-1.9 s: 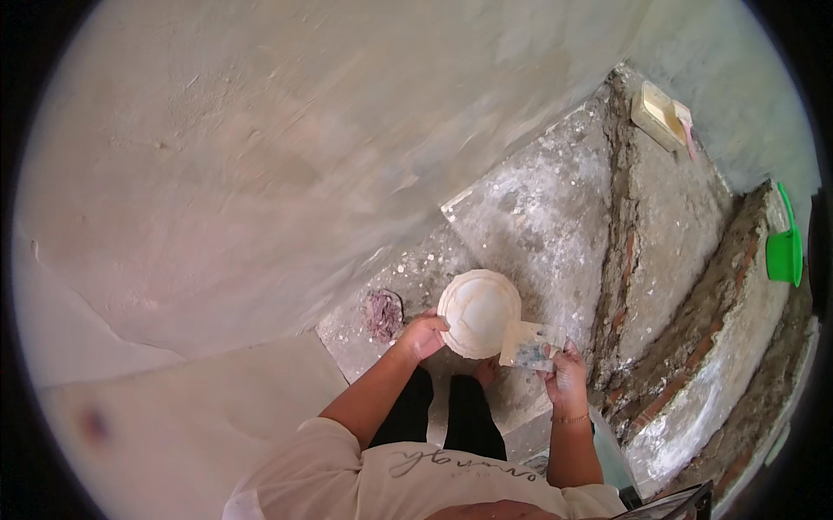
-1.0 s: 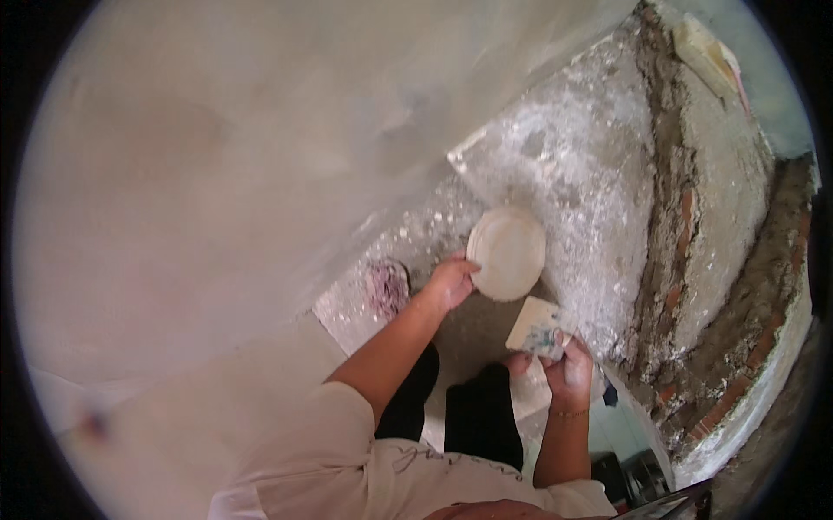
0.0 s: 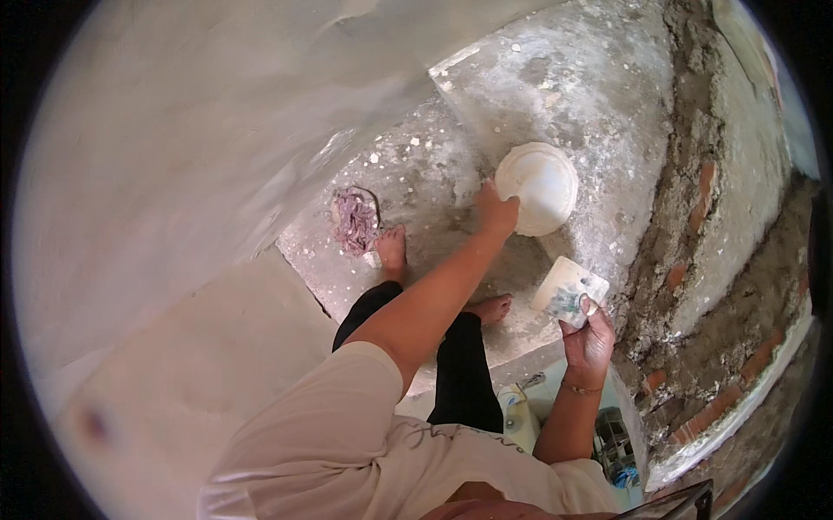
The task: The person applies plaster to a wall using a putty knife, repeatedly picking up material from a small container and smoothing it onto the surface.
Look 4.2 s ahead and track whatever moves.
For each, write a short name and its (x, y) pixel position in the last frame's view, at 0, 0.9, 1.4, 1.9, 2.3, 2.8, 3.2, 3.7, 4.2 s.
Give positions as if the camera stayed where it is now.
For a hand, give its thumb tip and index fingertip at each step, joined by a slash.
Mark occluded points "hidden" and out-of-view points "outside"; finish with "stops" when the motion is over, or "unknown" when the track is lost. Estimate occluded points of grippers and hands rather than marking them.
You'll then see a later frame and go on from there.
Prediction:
white plaster bowl: (536, 188) (521, 177) stops
plaster-covered putty knife: (570, 291) (549, 203) (467, 147) (420, 107) (443, 81) (419, 44) (340, 34) (420, 62) (374, 37)
left hand: (512, 198)/(493, 178) (464, 250)/(460, 245) (462, 304)/(465, 307) (476, 314)/(476, 311) (483, 316)/(489, 317) (488, 317)/(491, 314) (496, 328)/(493, 316) (494, 328)/(490, 307) (491, 314)/(493, 303)
right hand: (588, 302)/(588, 283) (573, 224)/(573, 196) (485, 172)/(485, 138) (440, 133)/(440, 89) (449, 102)/(451, 75) (404, 67)/(420, 44) (334, 73)/(345, 35) (417, 60)/(426, 62) (366, 46)/(370, 40)

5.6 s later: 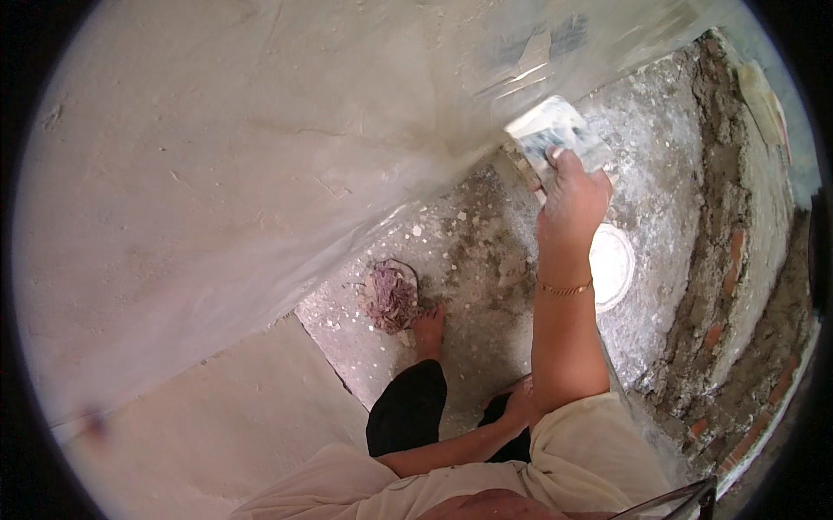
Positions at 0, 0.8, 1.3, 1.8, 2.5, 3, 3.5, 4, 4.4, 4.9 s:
plaster-covered putty knife: (557, 140) (516, 83) (573, 143) (545, 147) (581, 119) (520, 137) (513, 121) (473, 119) (568, 90) (569, 104)
right hand: (557, 152)/(557, 141) (526, 94)/(537, 76) (562, 154)/(577, 117) (549, 161)/(548, 125) (541, 140)/(561, 101) (533, 160)/(539, 124) (522, 148)/(530, 108) (480, 145)/(473, 114) (545, 98)/(567, 70) (565, 140)/(577, 90)

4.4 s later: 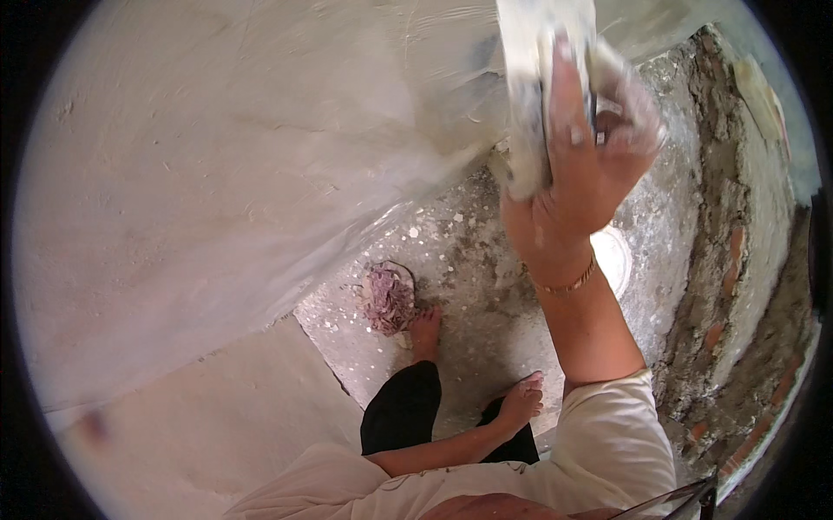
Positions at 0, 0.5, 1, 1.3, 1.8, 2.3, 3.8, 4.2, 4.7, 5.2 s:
plaster-covered putty knife: (543, 81) (545, 94) (595, 87) (452, 80) (536, 152) (573, 137) outside hidden outside hidden
left hand: (541, 392)/(544, 379) (542, 390)/(543, 379) (547, 388)/(549, 378) (543, 385)/(546, 377) (547, 386)/(548, 378) (545, 386)/(543, 378) (315, 430)/(315, 421) (288, 415)/(288, 403) (268, 434)/(267, 416) (274, 420)/(274, 406)
right hand: (521, 90)/(541, 61) (543, 132)/(552, 81) (577, 116)/(582, 69) (486, 114)/(470, 68) (545, 156)/(545, 156) (577, 151)/(577, 146) outside unknown

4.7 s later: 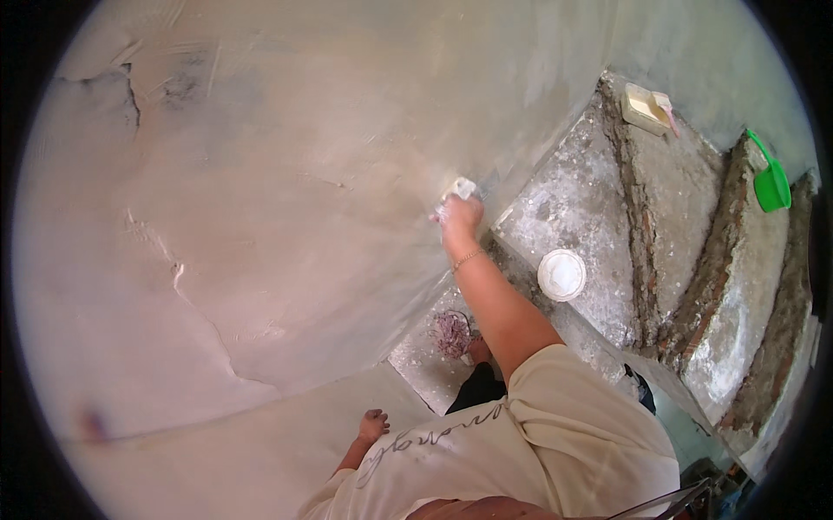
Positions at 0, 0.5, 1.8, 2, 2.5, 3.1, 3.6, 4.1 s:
plaster-covered putty knife: (457, 196) (445, 72) (448, 194) (432, 179) (465, 172) (376, 134) (497, 247) (480, 227)
left hand: (387, 418)/(385, 409) (396, 398)/(394, 392) (395, 396)/(391, 387) (399, 414)/(397, 406) (391, 387)/(386, 380) (383, 409)/(380, 402) (381, 417)/(375, 412) (378, 412)/(374, 407)
right hand: (449, 194)/(449, 192) (449, 83)/(440, 72) (444, 196)/(441, 192) (420, 181)/(418, 178) (454, 172)/(451, 168) (376, 158)/(371, 142) (496, 247)/(496, 241) (476, 226)/(474, 222)

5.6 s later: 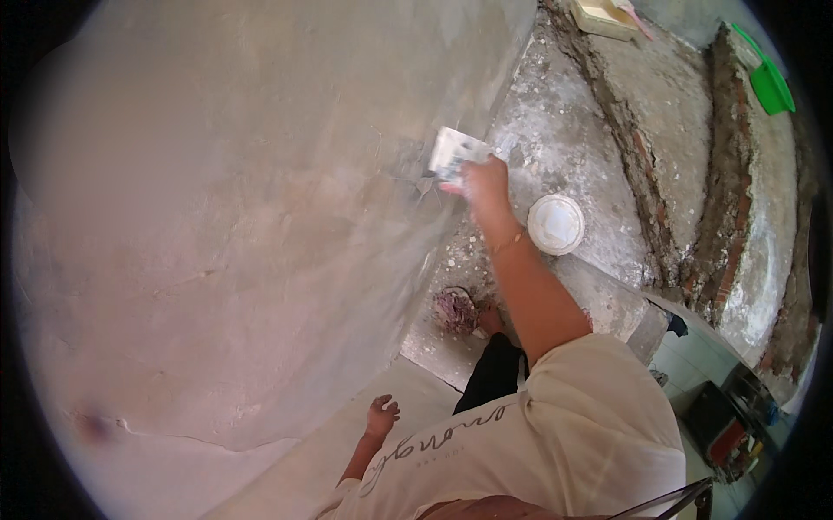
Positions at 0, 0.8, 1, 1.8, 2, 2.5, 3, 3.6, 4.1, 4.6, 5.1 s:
plaster-covered putty knife: (458, 156) (258, 55) (378, 65) (550, 239) (598, 226) (629, 221) (629, 229) (643, 250) (643, 268) (644, 287) (649, 294)
left hand: (398, 404)/(393, 398) (416, 399)/(414, 389) (406, 393)/(402, 383) (421, 403)/(413, 397) (426, 400)/(410, 387) (373, 435)/(340, 415) (440, 442)/(431, 441) (405, 391)/(392, 378) (408, 404)/(405, 394) (434, 392)/(422, 364) outside
right hand: (459, 164)/(456, 156) (266, 60)/(249, 51) (390, 80)/(374, 55) (569, 240)/(557, 224) (605, 229)/(593, 214) (639, 230)/(628, 213) (634, 235)/(624, 220) (652, 259)/(641, 240) (652, 274)/(642, 259) (650, 291)/(640, 275) (654, 302)/(646, 283)

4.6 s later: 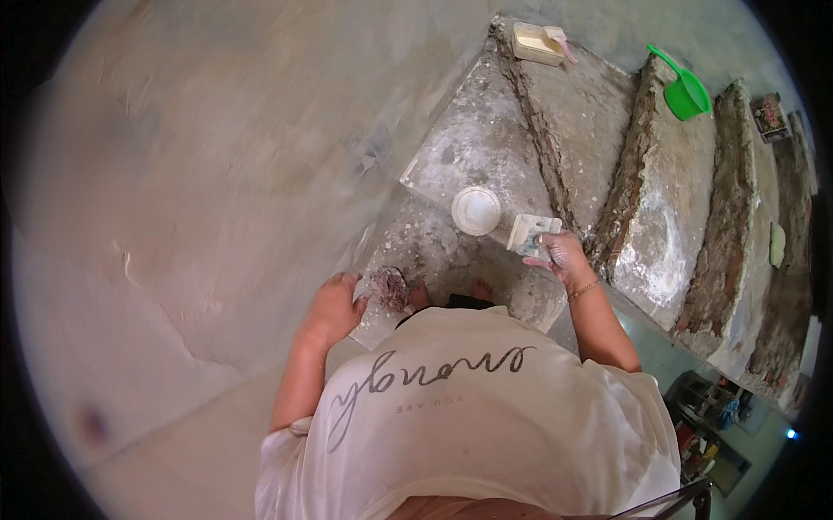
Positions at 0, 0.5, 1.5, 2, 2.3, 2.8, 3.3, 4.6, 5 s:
white plaster bowl: (476, 211) (476, 211) (476, 211) (476, 211) (476, 211) (476, 211) (476, 211) (460, 207) (461, 209)
plaster-covered putty knife: (534, 237) (539, 243) (541, 246) (535, 243) (515, 264) (508, 230) (504, 213) (467, 199) (495, 192)
left hand: (361, 302)/(353, 280) (407, 344)/(426, 294) (414, 268)/(422, 236) (443, 280)/(440, 276) (434, 266)/(434, 271) (449, 243)/(447, 251) (458, 238)/(466, 237) (452, 231)/(449, 227) (454, 234)/(447, 225)
right hand: (538, 238)/(531, 229) (543, 247)/(537, 236) (545, 248)/(540, 242) (541, 244)/(539, 240) (521, 264)/(518, 262) (511, 235)/(510, 233) (509, 215)/(508, 213) (472, 208)/(468, 199) (497, 189)/(498, 188)

